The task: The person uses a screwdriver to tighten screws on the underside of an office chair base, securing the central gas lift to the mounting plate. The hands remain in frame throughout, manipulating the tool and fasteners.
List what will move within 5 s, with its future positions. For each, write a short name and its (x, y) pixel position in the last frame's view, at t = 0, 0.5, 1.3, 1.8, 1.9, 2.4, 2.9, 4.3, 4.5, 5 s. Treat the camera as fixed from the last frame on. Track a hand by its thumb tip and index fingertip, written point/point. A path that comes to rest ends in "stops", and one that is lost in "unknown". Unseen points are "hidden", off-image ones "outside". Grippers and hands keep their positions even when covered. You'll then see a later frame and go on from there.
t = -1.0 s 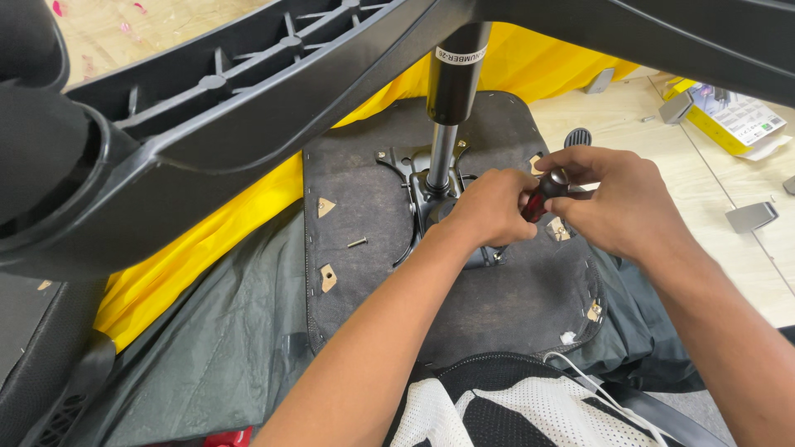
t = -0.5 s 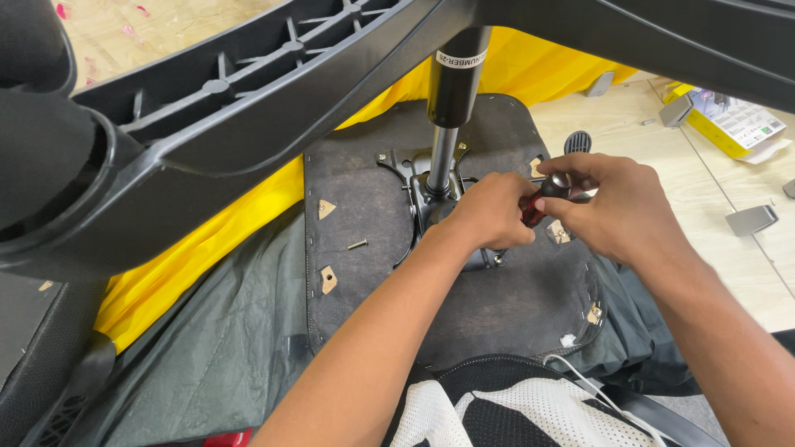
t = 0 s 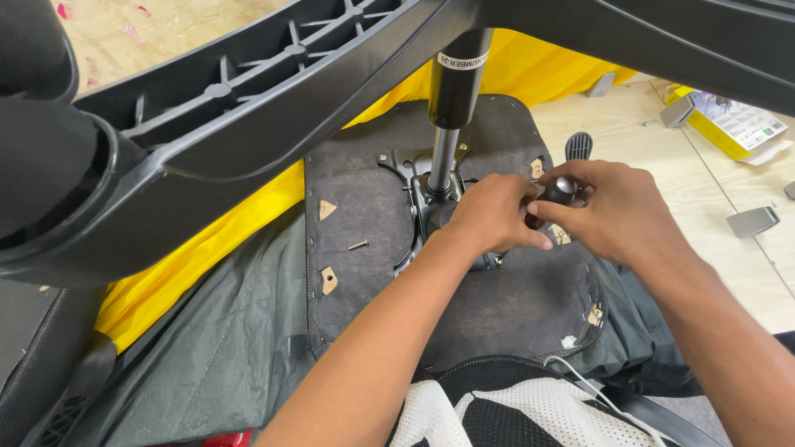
red and black handled screwdriver: (542, 211) (553, 205) (541, 224) (541, 230) (539, 231) (535, 216) (527, 222) (532, 225) stops
left hand: (541, 249)/(526, 219) (543, 243)/(529, 209) (519, 217)/(514, 200) (493, 222)/(481, 210) (492, 222)/(480, 210) (487, 226)/(481, 210) (479, 240)/(480, 213) (476, 239)/(471, 215) (477, 235)/(473, 208) (494, 270)/(500, 252)
right hand: (540, 213)/(549, 184) (529, 212)/(551, 173) (567, 218)/(545, 215) (534, 218)/(551, 218) (538, 226)/(551, 221) (516, 232)/(534, 204) (529, 228)/(529, 212) (517, 192)/(545, 210) (530, 226)/(540, 206) (545, 230)/(533, 206)

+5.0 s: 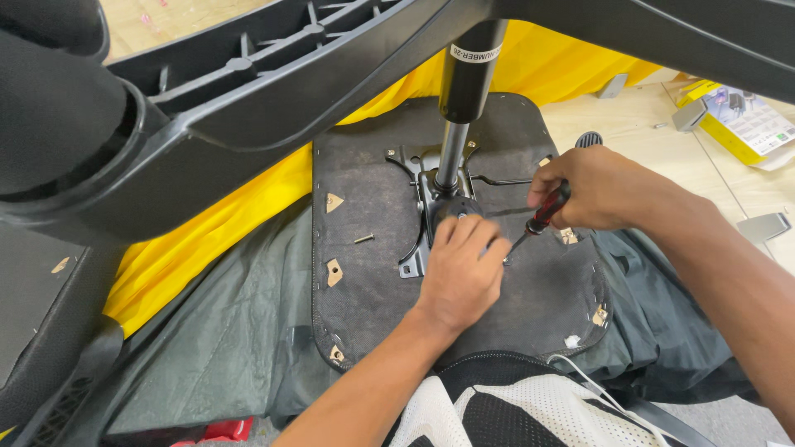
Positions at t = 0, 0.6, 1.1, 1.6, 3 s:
red and black handled screwdriver: (540, 220) (563, 235) (556, 233) (551, 214) (497, 126)
left hand: (499, 265)/(506, 247) (509, 285)/(502, 255) (510, 270)/(494, 253) (499, 269)/(494, 259) (470, 188)/(413, 168)
right hand: (551, 226)/(539, 202) (583, 226)/(585, 219) (573, 232)/(574, 221) (569, 210)/(572, 201) (502, 122)/(514, 116)

